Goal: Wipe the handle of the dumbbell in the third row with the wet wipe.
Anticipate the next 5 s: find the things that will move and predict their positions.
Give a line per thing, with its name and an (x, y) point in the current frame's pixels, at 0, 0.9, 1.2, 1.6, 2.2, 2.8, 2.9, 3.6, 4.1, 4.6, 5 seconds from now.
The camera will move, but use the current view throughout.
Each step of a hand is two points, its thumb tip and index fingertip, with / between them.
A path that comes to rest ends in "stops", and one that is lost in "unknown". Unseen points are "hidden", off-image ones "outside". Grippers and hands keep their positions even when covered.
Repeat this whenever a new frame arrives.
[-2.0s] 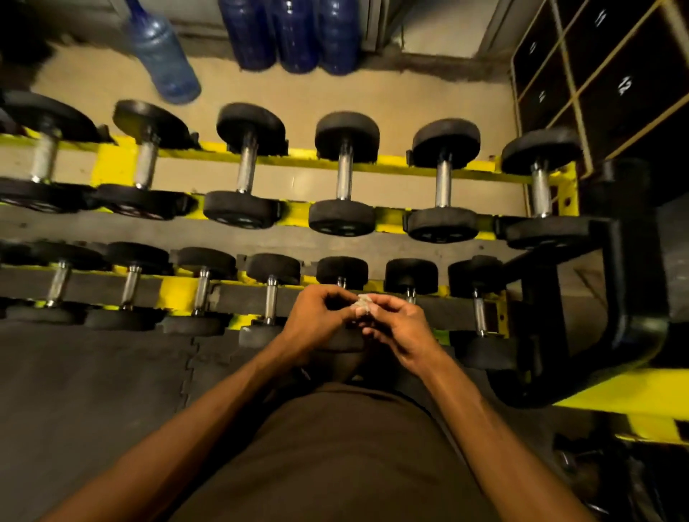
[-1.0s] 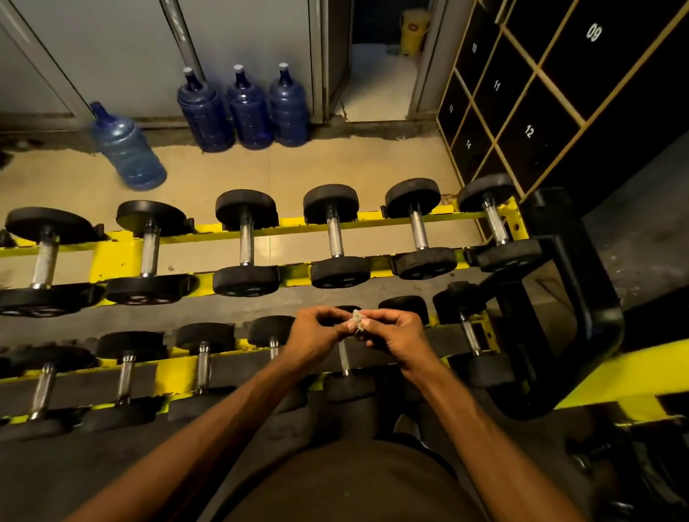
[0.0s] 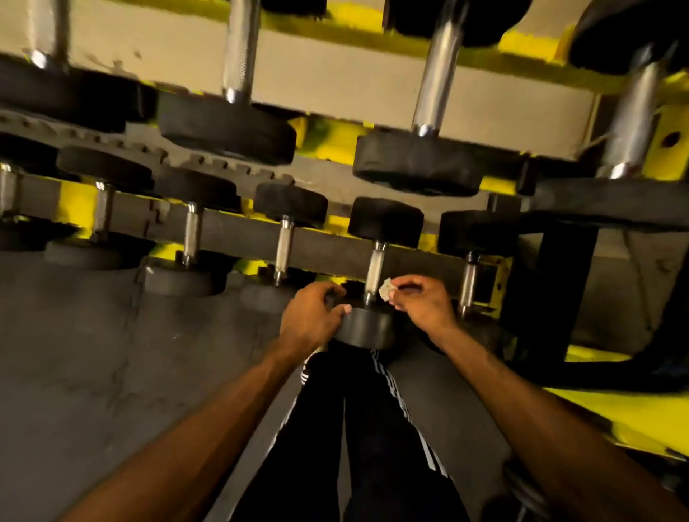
crumpled white wet wipe: (386, 290) (356, 298) (379, 295) (380, 298) (368, 292) (365, 272) (365, 268) (385, 268) (375, 262) (364, 255) (371, 265)
left hand: (351, 308)/(347, 295) (357, 321)/(353, 303) stops
right hand: (391, 297)/(390, 289) (360, 292)/(358, 292) (380, 304)/(379, 296) (379, 302)/(376, 299) (369, 292)/(368, 288) (360, 289)/(362, 286) (364, 269)/(372, 271) (384, 268)/(385, 260) (380, 256)/(373, 249) (370, 259)/(366, 250) (364, 279)/(362, 274)

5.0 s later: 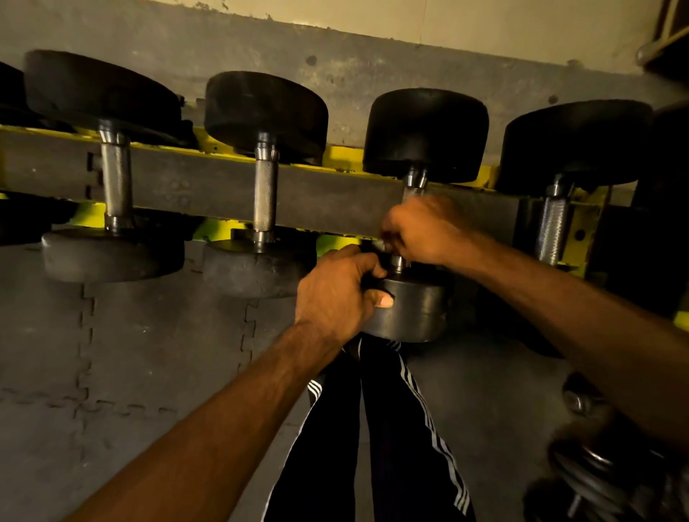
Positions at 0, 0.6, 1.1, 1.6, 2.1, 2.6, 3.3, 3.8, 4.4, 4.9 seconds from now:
crumpled white wet wipe: (403, 210) (420, 232) (421, 240) (418, 250) (416, 259) (415, 260) (546, 268) (552, 266) (558, 264) (556, 255)
left hand: (391, 299)/(382, 275) (392, 298)/(382, 275) (390, 298)/(383, 274) (389, 297)/(383, 273) (389, 297)/(381, 273) (390, 301)/(383, 274) (559, 318)/(548, 282) (551, 306)/(547, 283) (543, 308)/(542, 287) (543, 308)/(541, 288)
right hand: (394, 232)/(389, 226) (415, 238)/(421, 235) (418, 241)/(419, 237) (386, 219)/(387, 210) (412, 265)/(415, 255) (419, 269)/(415, 254) (558, 274)/(548, 266) (536, 268)/(524, 257) (551, 266)/(537, 256) (558, 255)/(550, 247)

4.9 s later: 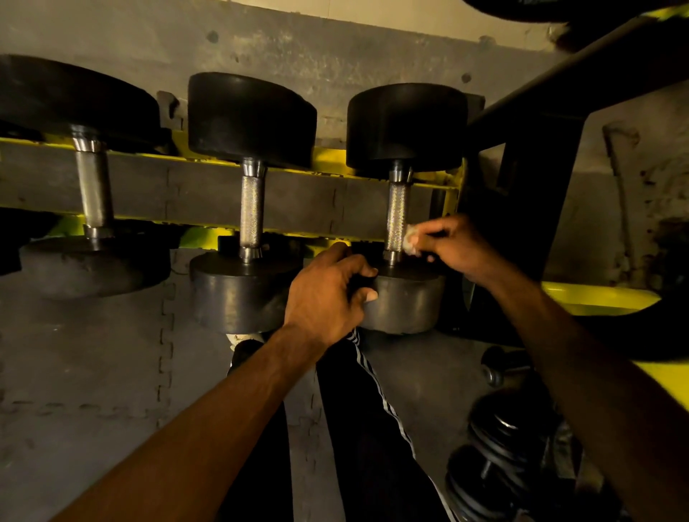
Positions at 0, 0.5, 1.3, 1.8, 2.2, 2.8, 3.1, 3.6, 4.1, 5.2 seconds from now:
crumpled white wet wipe: (410, 240) (407, 209) (393, 179) (390, 207) (395, 211) (375, 222) (402, 200) (389, 186) (377, 174) (413, 202)
right hand: (410, 239)/(407, 231) (404, 205)/(405, 199) (400, 214)/(397, 198) (399, 210)/(389, 178) (400, 215)/(398, 190) (390, 247)/(380, 227) (404, 204)/(402, 194) (407, 187)/(395, 180) (380, 214)/(375, 194) (410, 209)/(411, 195)

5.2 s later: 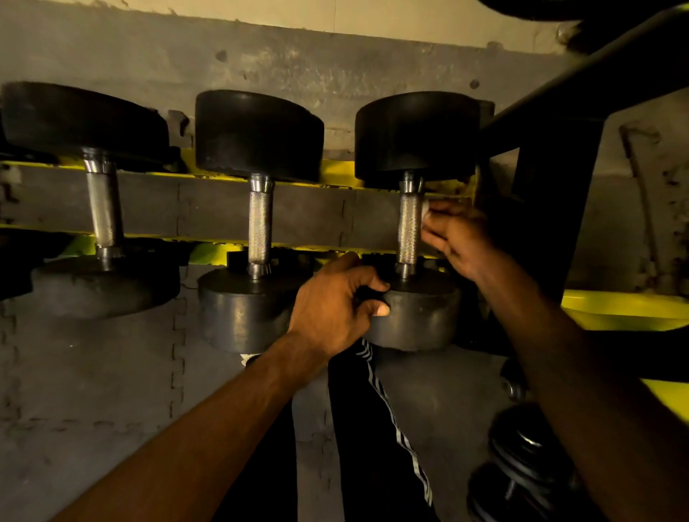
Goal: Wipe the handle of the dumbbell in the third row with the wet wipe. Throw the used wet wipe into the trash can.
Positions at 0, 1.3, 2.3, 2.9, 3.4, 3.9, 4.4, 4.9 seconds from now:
crumpled white wet wipe: (425, 212) (287, 434) hidden hidden hidden hidden hidden hidden
left hand: (386, 307)/(383, 287) (198, 521)/(186, 485) unknown
right hand: (423, 220)/(423, 206) (288, 437)/(274, 413) unknown

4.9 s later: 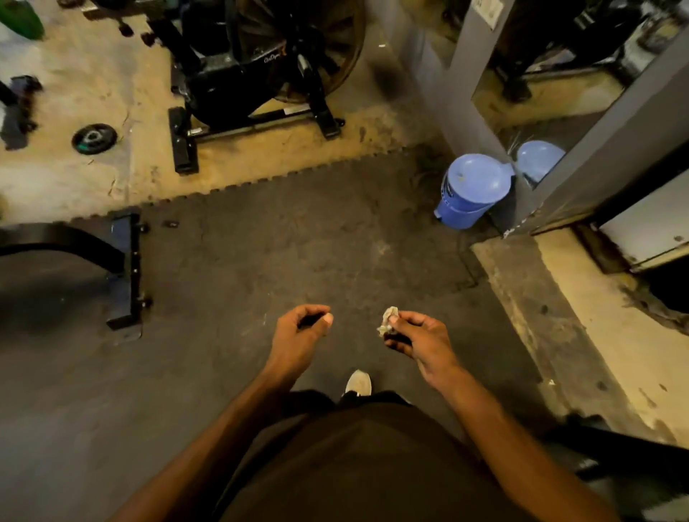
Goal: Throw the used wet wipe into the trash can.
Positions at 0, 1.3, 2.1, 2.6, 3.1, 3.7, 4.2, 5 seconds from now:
crumpled white wet wipe: (388, 321) (487, 61) (517, 61) (518, 57) (503, 71) (489, 104) (479, 151) hidden
left hand: (328, 318)/(330, 312) (458, 44)/(463, 38) (496, 32)/(499, 34) (497, 29)/(501, 31) (488, 35)/(493, 34) (488, 52)/(492, 52) (476, 93)/(478, 93) (480, 58)/(484, 55)
right hand: (390, 321)/(387, 317) (490, 58)/(489, 61) (519, 58)/(518, 64) (521, 53)/(521, 59) (505, 66)/(503, 73) (488, 106)/(492, 104) (478, 152)/(480, 151) (496, 80)/(497, 79)

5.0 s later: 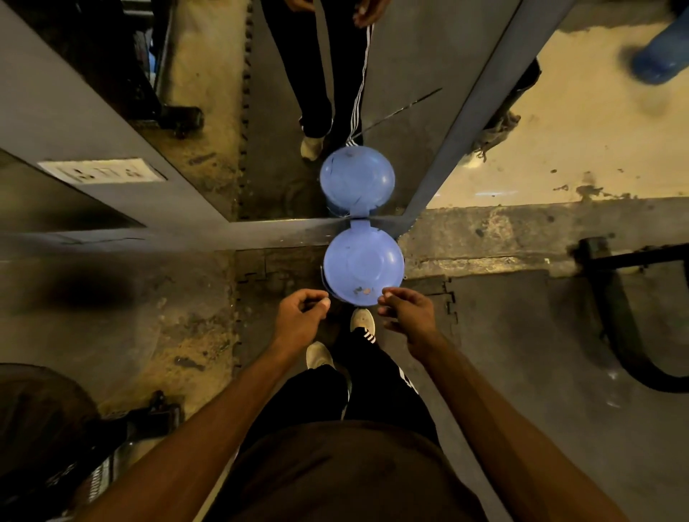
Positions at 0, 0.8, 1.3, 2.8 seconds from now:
left hand: (325, 302)/(328, 296) (605, 361)/(616, 359) outside outside
right hand: (384, 295)/(383, 293) (684, 410)/(674, 401) outside outside

